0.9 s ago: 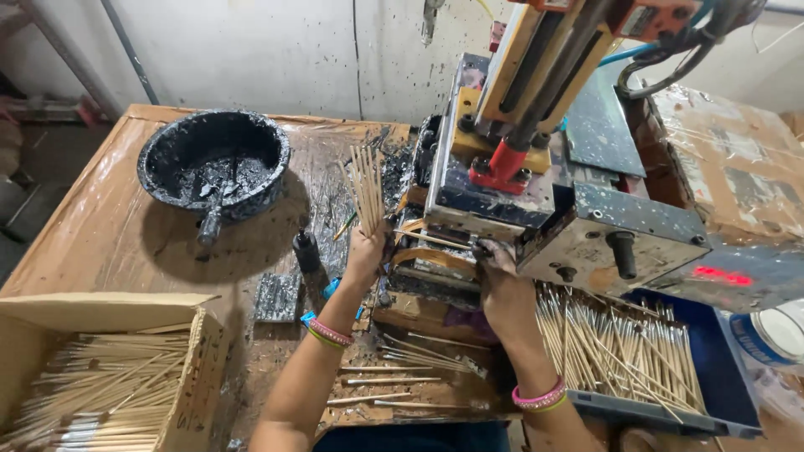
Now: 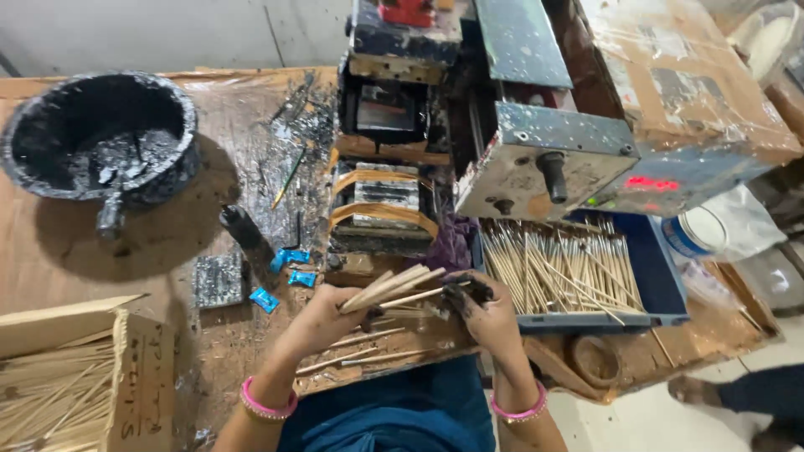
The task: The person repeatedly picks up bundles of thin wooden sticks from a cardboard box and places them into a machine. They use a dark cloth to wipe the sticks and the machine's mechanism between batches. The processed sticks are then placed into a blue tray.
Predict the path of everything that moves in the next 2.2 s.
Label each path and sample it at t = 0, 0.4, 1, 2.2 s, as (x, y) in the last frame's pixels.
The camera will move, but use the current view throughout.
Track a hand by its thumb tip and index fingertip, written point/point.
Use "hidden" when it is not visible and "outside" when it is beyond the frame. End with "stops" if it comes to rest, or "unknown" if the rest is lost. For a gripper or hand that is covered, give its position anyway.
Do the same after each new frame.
bundle of thin wooden sticks: (389, 288) (305, 149) (296, 144) (279, 160)
thin wooden brush stick: (421, 295) (376, 196) (376, 191) hidden
left hand: (359, 309)/(361, 305) (321, 191)/(326, 198) (323, 178)/(330, 191) (303, 199)/(306, 219)
right hand: (455, 293)/(452, 279) (437, 226)/(417, 202) (433, 208)/(428, 196) (430, 228)/(403, 207)

